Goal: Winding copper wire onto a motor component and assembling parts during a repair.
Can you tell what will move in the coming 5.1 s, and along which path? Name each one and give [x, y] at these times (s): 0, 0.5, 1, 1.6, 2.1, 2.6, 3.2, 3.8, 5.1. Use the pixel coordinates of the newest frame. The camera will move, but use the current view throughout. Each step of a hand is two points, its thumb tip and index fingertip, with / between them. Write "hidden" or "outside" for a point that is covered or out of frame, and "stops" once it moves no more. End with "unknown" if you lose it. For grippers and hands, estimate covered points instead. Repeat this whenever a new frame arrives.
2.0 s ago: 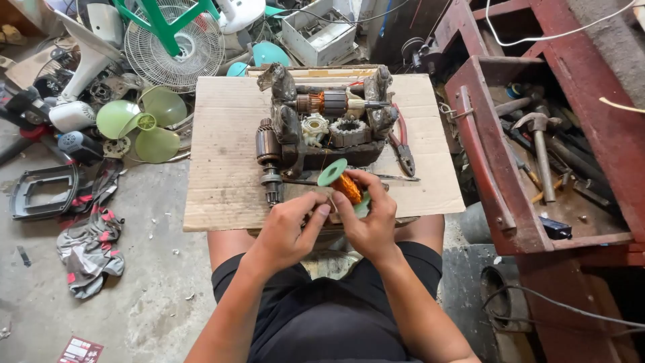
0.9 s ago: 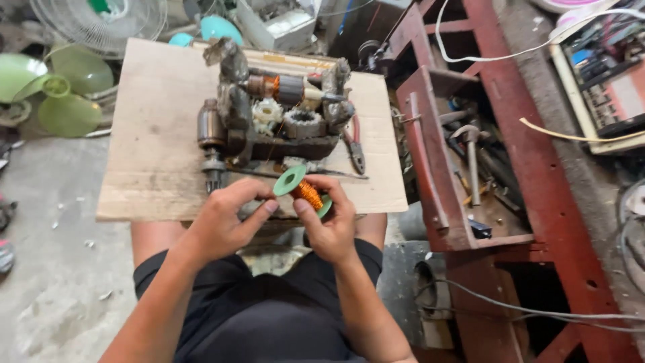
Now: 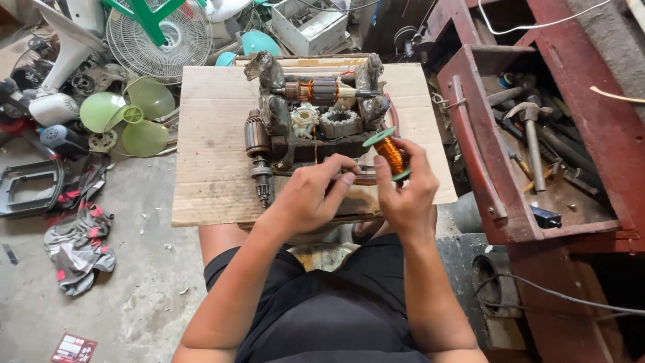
green spool of copper wire: [390, 155] [336, 238] [357, 224] [367, 199] [332, 230] [350, 241] [372, 194] [357, 175] [346, 182]
left hand: [350, 178]/[355, 175] [317, 187]/[315, 198] [316, 201]/[311, 207] [319, 201]/[329, 211] [282, 175]/[288, 194] [315, 198]/[309, 195] [334, 206]/[341, 223] [318, 192]/[323, 199] [322, 200]/[319, 212]
right hand: [380, 157]/[394, 139] [329, 248]/[331, 231] [353, 235]/[346, 216] [372, 204]/[362, 193] [324, 239]/[325, 224] [345, 255]/[338, 236] [373, 195]/[364, 185] [364, 176]/[359, 165] [334, 189]/[343, 172]

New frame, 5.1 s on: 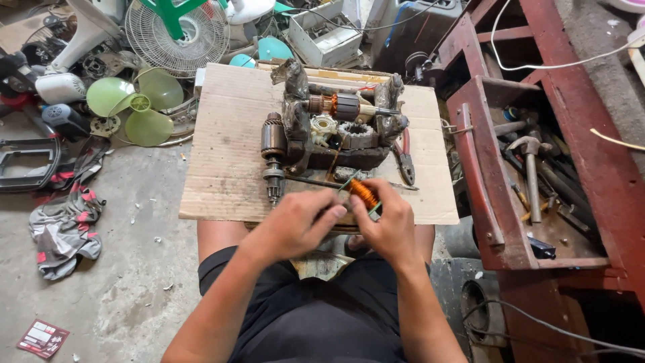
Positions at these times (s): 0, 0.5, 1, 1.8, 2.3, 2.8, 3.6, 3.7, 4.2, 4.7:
green spool of copper wire: [363, 194] [357, 257] [371, 219] [347, 235] [345, 226] [340, 252] [391, 216] [379, 238] [382, 203] [357, 218]
left hand: [342, 208]/[336, 220] [324, 196]/[320, 204] [334, 208]/[329, 210] [324, 155]/[333, 144] [349, 137]/[352, 104] [353, 194]/[369, 186] [339, 230]/[335, 239] [330, 216]/[326, 224] [353, 235]/[356, 247] [336, 230]/[320, 236]
right hand: [351, 199]/[361, 183] [350, 267]/[348, 250] [371, 228]/[360, 218] [340, 240]/[340, 226] [336, 233]/[338, 219] [333, 258]/[334, 249] [397, 218]/[385, 209] [382, 245]/[378, 232] [375, 206]/[383, 192] [350, 224]/[352, 208]

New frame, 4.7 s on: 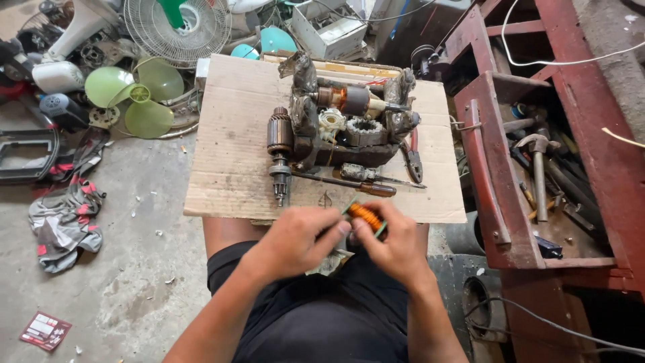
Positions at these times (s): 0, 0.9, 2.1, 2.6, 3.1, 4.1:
green spool of copper wire: [366, 217] [370, 208] [360, 212] [358, 227] [383, 198] [369, 262]
left hand: [345, 229]/[329, 236] [348, 205]/[344, 209] [340, 136]/[354, 112] [348, 144]/[350, 119] [337, 206]/[348, 201] [330, 197]/[340, 201]
right hand: [359, 223]/[361, 207] [358, 211]/[369, 201] [346, 221]/[353, 197] [349, 233]/[353, 215] [381, 202]/[385, 190] [367, 276]/[358, 253]

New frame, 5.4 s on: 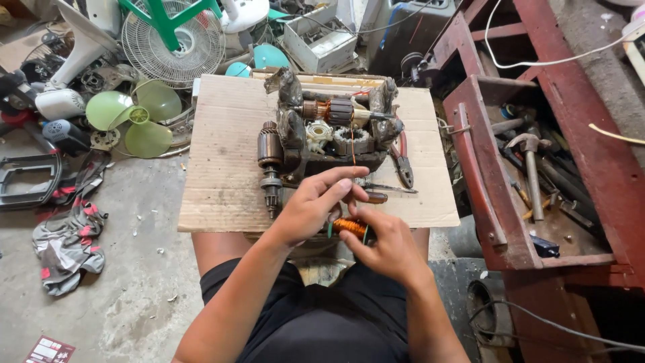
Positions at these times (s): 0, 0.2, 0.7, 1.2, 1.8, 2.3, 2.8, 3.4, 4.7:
green spool of copper wire: [349, 228] [353, 226] [355, 223] [355, 222] [354, 225] [367, 214] [372, 221] [358, 205] [379, 206]
left hand: [347, 182]/[367, 169] [351, 164]/[369, 154] [341, 139]/[353, 115] [336, 125]/[350, 105] [336, 151]/[352, 150] [344, 174]/[356, 168] [347, 168]/[353, 165] [356, 161]/[364, 147] [339, 192]/[350, 197]
right hand: [342, 231]/[349, 219] [345, 231]/[352, 219] [345, 228]/[355, 216] [347, 225]/[355, 214] [348, 229]/[354, 219] [357, 212]/[368, 205] [364, 228]/[372, 205] [348, 211]/[358, 186] [368, 205]/[380, 195]

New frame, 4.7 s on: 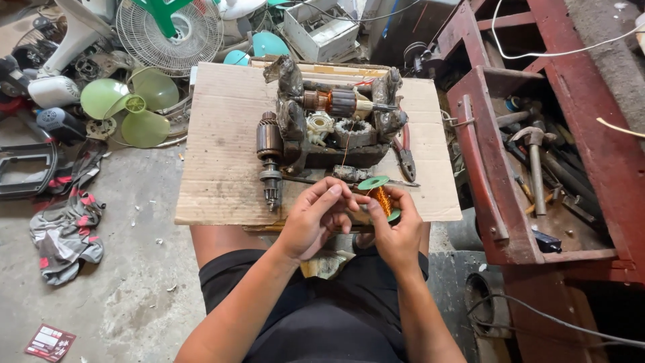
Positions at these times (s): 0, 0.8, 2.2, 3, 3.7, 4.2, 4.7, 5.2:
green spool of copper wire: [381, 200] [405, 226] [370, 199] [369, 197] [350, 221] [362, 217] [386, 206] [361, 199]
left hand: [340, 185]/[351, 191] [326, 188]/[334, 195] [314, 196]/[322, 201] [332, 205]/[346, 199] [351, 150]/[356, 153] [324, 143]/[339, 146] [312, 215]/[320, 223] [307, 186]/[317, 196]
right hand: [370, 199]/[382, 188] [413, 235]/[409, 215] [370, 202]/[368, 192] [360, 199]/[372, 185] [342, 227]/[346, 210] [349, 223]/[354, 203] [383, 207]/[390, 193] [351, 204]/[362, 191]

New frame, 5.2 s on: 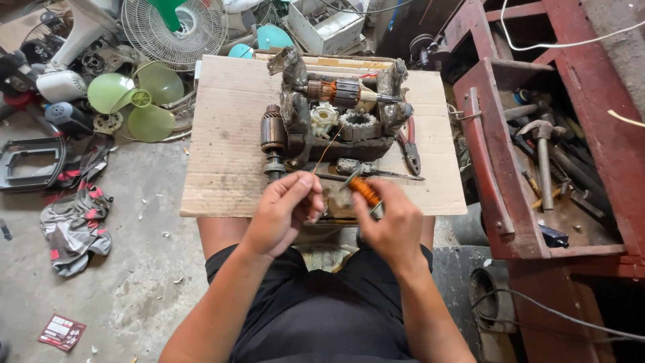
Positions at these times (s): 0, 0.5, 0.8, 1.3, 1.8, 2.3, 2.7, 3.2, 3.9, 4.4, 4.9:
green spool of copper wire: [365, 192] [342, 242] [376, 187] [342, 239] [367, 188] [353, 214] [353, 219] [388, 186] [369, 197] [356, 205] [378, 214]
left hand: [310, 179]/[320, 189] [334, 161]/[342, 168] [362, 201]/[374, 208] [308, 158]/[316, 161] [322, 188]/[330, 192] [349, 177]/[356, 175] [347, 144]/[360, 127] [311, 196]/[319, 203] [342, 187]/[356, 184] [341, 172]/[352, 175] [312, 191]/[319, 196]
right hand: [355, 196]/[365, 184] [336, 248]/[336, 232] [366, 189]/[376, 178] [335, 246]/[333, 228] [367, 190]/[367, 179] [344, 219]/[349, 203] [346, 223]/[349, 208] [382, 187]/[389, 175] [340, 206]/[348, 190] [344, 207]/[350, 190] [373, 220]/[367, 203]

